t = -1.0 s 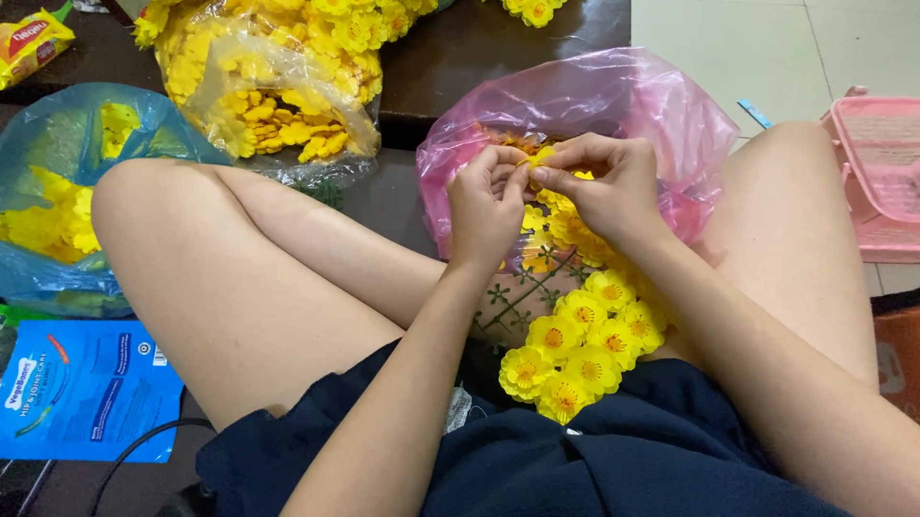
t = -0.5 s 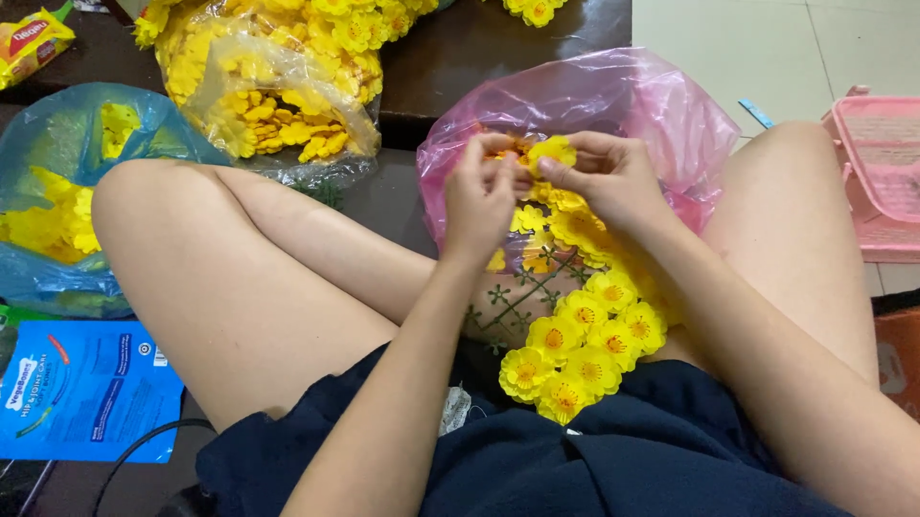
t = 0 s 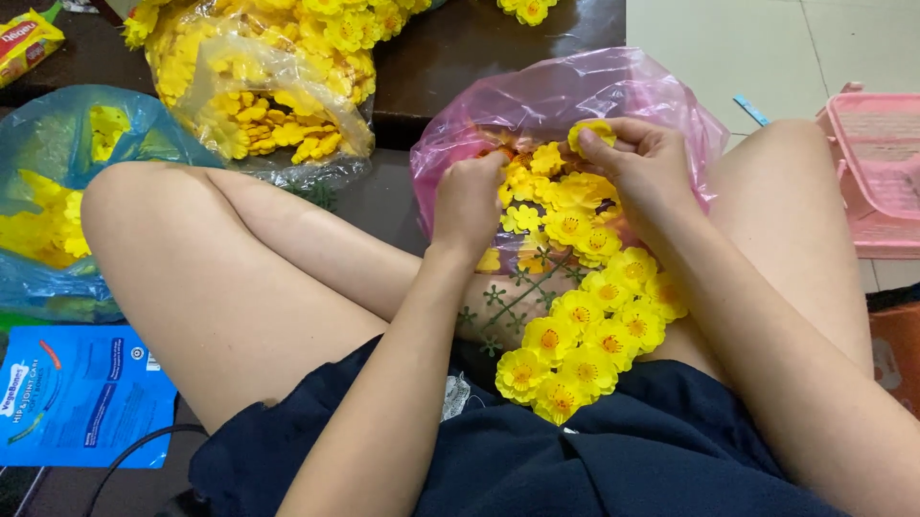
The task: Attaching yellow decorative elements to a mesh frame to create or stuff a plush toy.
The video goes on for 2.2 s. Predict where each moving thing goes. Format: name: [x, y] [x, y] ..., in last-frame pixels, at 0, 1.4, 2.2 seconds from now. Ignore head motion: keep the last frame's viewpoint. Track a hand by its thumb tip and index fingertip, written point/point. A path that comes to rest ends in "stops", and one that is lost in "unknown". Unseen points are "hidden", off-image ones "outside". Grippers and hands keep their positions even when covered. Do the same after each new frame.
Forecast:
yellow fabric flower petal piece: [591, 135] [550, 157] [553, 156]
left hand: [497, 182]/[507, 167] [523, 170]/[528, 179] [522, 163]/[521, 168]
right hand: [582, 133]/[585, 125] [530, 199]/[547, 131] [530, 182]/[539, 145]

